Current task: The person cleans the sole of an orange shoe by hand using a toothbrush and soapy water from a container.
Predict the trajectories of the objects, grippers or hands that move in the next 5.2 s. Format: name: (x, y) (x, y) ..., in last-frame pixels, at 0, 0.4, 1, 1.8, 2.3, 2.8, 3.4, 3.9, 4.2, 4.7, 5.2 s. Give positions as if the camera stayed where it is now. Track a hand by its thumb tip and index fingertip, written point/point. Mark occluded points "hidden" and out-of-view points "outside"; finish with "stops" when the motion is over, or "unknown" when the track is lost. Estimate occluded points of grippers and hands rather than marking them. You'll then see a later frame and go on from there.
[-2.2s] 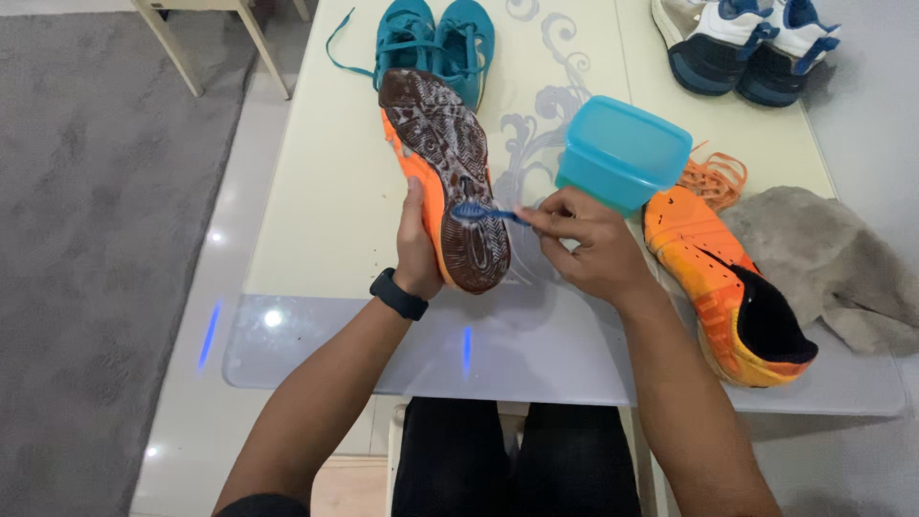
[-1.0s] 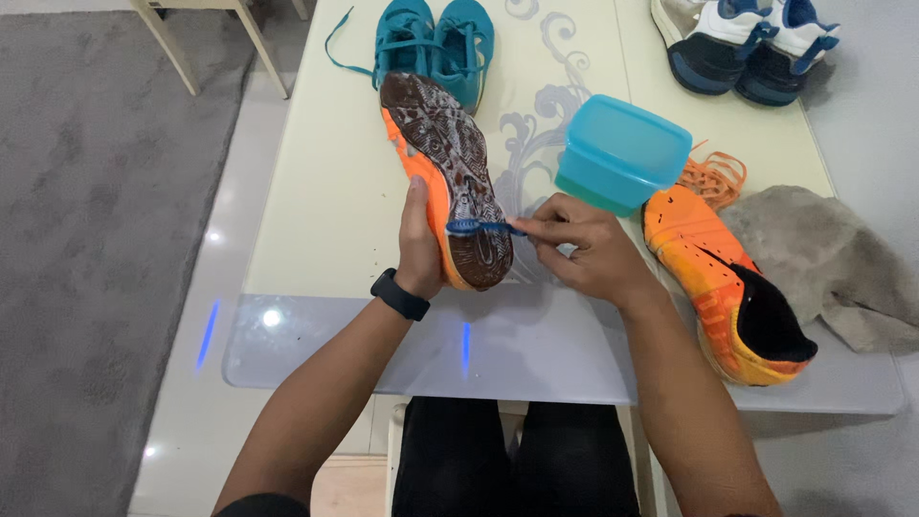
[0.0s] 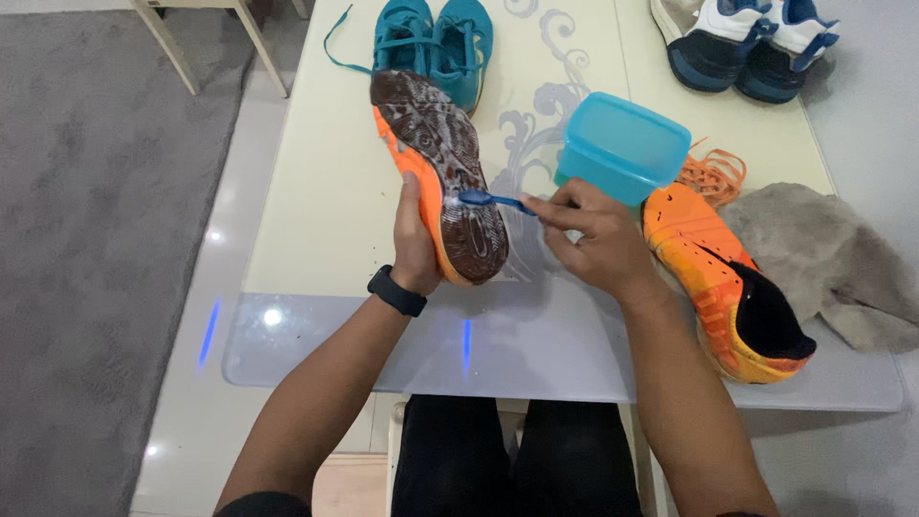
orange shoe with soapy brown sole: (444, 174) (444, 175) (441, 177) (438, 173) (436, 172) (424, 170) (421, 173) (409, 174) (413, 178) stops
blue toothbrush: (514, 204) (516, 209) (505, 220) (510, 225) (493, 238) (510, 229) (503, 234) (497, 239) (476, 255) (491, 233) (490, 234)
left hand: (409, 172)/(458, 161) (408, 172)/(457, 163) (409, 171)/(455, 164) (398, 174)/(444, 166) (405, 173)/(447, 161) (383, 170)/(429, 153) (384, 169)/(427, 151) (380, 180)/(424, 158) (381, 178)/(432, 159) (382, 183)/(435, 165) (378, 188)/(427, 169)
right hand: (548, 226)/(523, 207) (549, 230)/(525, 214) (540, 238)/(516, 227) (546, 233)/(524, 228) (524, 247)/(502, 246) (545, 234)/(523, 234) (541, 239)/(519, 237) (528, 246)/(509, 242) (505, 256)/(486, 255) (521, 238)/(504, 235) (518, 235)/(500, 234)

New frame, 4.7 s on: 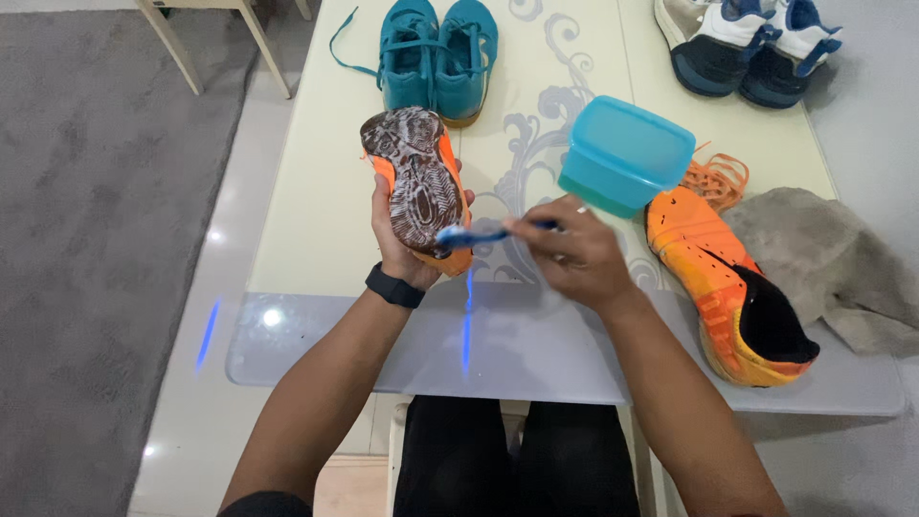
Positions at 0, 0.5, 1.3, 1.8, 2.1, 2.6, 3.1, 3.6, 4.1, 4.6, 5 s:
orange shoe with soapy brown sole: (419, 184) (416, 185) (404, 180) (389, 174) (381, 172) (371, 164) (408, 146) (394, 155) (395, 176) (434, 181) (462, 185)
blue toothbrush: (495, 234) (495, 235) (487, 246) (500, 226) (503, 220) (503, 214) (510, 203) (505, 216) (509, 215) (510, 216) (534, 178)
left hand: (387, 183)/(439, 166) (382, 188)/(431, 170) (362, 179)/(409, 158) (357, 182)/(365, 163) (352, 176)/(351, 158) (378, 183)/(367, 163) (420, 182)/(407, 146) (388, 186)/(378, 166) (357, 182)/(396, 156) (401, 179)/(462, 160) (419, 186)/(490, 188)
right hand: (526, 239)/(508, 237) (523, 236)/(504, 235) (517, 243)/(493, 242) (532, 230)/(509, 227) (537, 226)/(511, 221) (537, 225)/(511, 215) (546, 220)/(519, 206) (543, 225)/(511, 213) (540, 223)/(518, 213) (528, 231)/(515, 215) (560, 204)/(546, 179)

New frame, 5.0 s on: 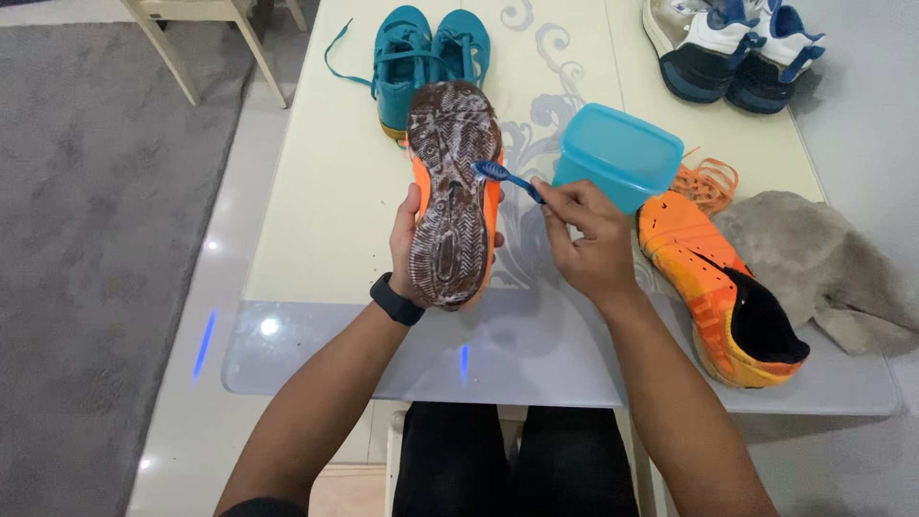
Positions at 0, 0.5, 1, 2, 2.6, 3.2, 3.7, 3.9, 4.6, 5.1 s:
orange shoe with soapy brown sole: (455, 192) (456, 184) (467, 193) (447, 180) (443, 185) (422, 185) (421, 186) (434, 183) (478, 205) (465, 206)
blue toothbrush: (526, 185) (520, 194) (522, 199) (513, 212) (506, 209) (500, 217) (497, 230) (504, 216) (535, 182) (535, 177)
left hand: (413, 194)/(483, 195) (416, 182)/(471, 175) (434, 189)/(484, 189) (423, 190)/(432, 173) (406, 181)/(453, 171) (382, 174)/(426, 160) (384, 180)/(429, 163) (398, 179)/(444, 162) (442, 195)/(504, 204) (430, 195)/(499, 207)
right hand: (551, 211)/(536, 186) (554, 216)/(533, 197) (551, 220)/(531, 199) (555, 226)/(519, 214) (545, 226)/(514, 213) (533, 236)/(506, 221) (526, 243)/(500, 230) (532, 234)/(509, 218) (559, 206)/(548, 181) (562, 208)/(546, 184)

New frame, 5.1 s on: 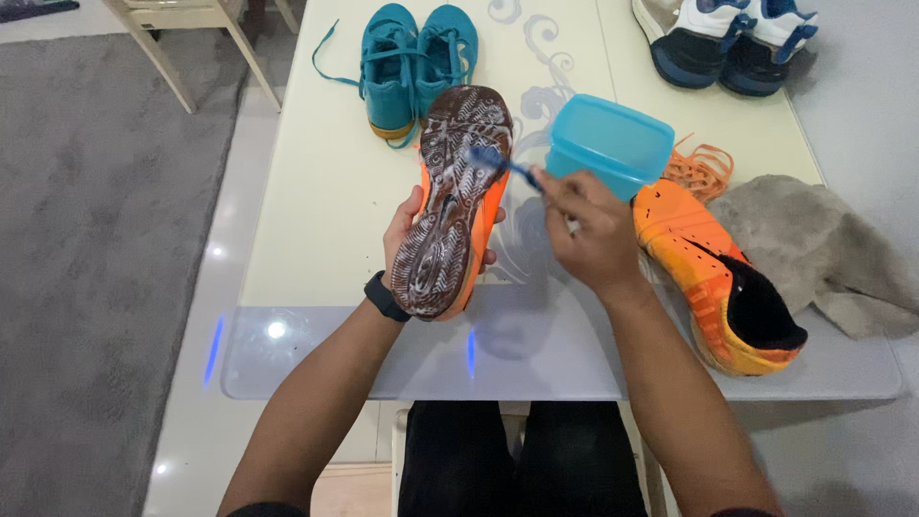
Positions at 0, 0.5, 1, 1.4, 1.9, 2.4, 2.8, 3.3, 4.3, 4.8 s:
orange shoe with soapy brown sole: (454, 203) (446, 205) (442, 203) (439, 203) (437, 201) (463, 191) (478, 203) (487, 214) (487, 210) (482, 208)
blue toothbrush: (521, 171) (534, 158) (515, 178) (506, 188) (490, 211) (516, 198) (526, 179) (542, 166) (533, 173) (540, 151)
left hand: (418, 193)/(489, 202) (416, 195)/(487, 203) (411, 190)/(486, 200) (408, 191)/(481, 198) (403, 186)/(476, 195) (425, 196)/(478, 206) (459, 203)/(481, 181) (478, 217)/(487, 198) (461, 214)/(490, 198) (451, 206)/(483, 191)
right hand: (551, 201)/(533, 177) (564, 190)/(545, 161) (549, 202)/(529, 177) (536, 212)/(514, 191) (526, 230)/(501, 212) (545, 210)/(522, 198) (562, 198)/(539, 180) (577, 188)/(556, 164) (558, 196)/(542, 172) (565, 185)/(552, 161)

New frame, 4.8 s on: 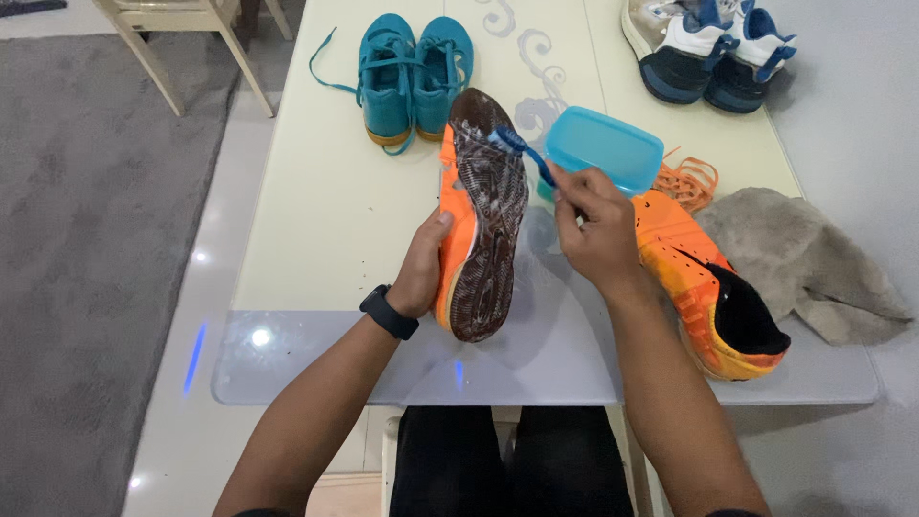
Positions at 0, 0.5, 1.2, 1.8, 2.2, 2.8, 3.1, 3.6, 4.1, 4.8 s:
orange shoe with soapy brown sole: (481, 215) (475, 212) (468, 208) (471, 212) (457, 231) (457, 239) (450, 240) (433, 234) stops
blue toothbrush: (538, 161) (532, 168) (546, 156) (546, 158) (572, 148) (560, 151) (560, 153) (543, 171) (531, 186) (514, 200)
left hand: (451, 213)/(481, 199) (443, 205)/(488, 206) (427, 203)/(481, 219) (435, 205)/(489, 203) (421, 211)/(467, 205) (431, 217)/(488, 233) (426, 222)/(482, 240) (413, 219)/(465, 233) (413, 221)/(463, 226) (410, 209)/(460, 207)
right hand: (562, 194)/(550, 171) (555, 202)/(542, 177) (567, 191)/(556, 164) (571, 193)/(556, 166) (590, 184)/(581, 154) (581, 188)/(569, 159) (585, 186)/(571, 158) (566, 201)/(551, 173) (561, 210)/(541, 186) (549, 218)/(523, 204)

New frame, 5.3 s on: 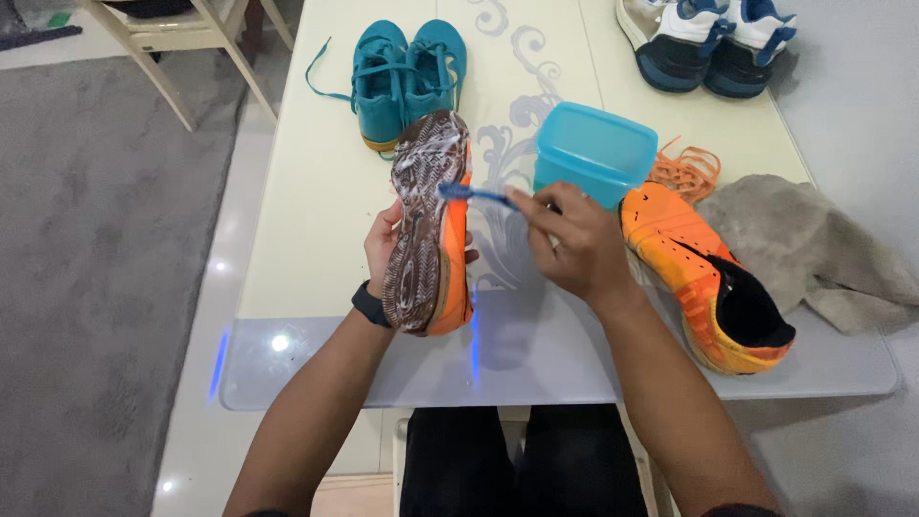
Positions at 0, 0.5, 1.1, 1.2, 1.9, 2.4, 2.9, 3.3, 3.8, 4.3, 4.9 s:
orange shoe with soapy brown sole: (429, 225) (443, 218) (474, 233) (475, 236) (482, 268) (485, 268) (480, 258) (478, 252) (463, 230) (438, 219) (437, 218)
blue toothbrush: (495, 197) (497, 207) (527, 164) (536, 151) (545, 167) (551, 165) (535, 177) (523, 192) (515, 184) (486, 224) (494, 198)
left hand: (405, 213)/(454, 208) (403, 201)/(443, 192) (445, 216)/(475, 191) (450, 216)/(477, 191) (474, 233)/(498, 228) (476, 234)/(500, 230) (466, 222)/(493, 215) (459, 218)/(489, 206) (426, 208)/(444, 185) (409, 194)/(420, 185) (387, 191)/(446, 184)
right hand: (538, 220)/(505, 203) (533, 222)/(505, 207) (558, 196)/(541, 170) (567, 187)/(550, 159) (580, 192)/(559, 175) (590, 195)/(563, 175) (574, 201)/(546, 188) (563, 207)/(535, 192) (551, 209)/(526, 190) (523, 236)/(493, 228) (523, 220)/(503, 199)

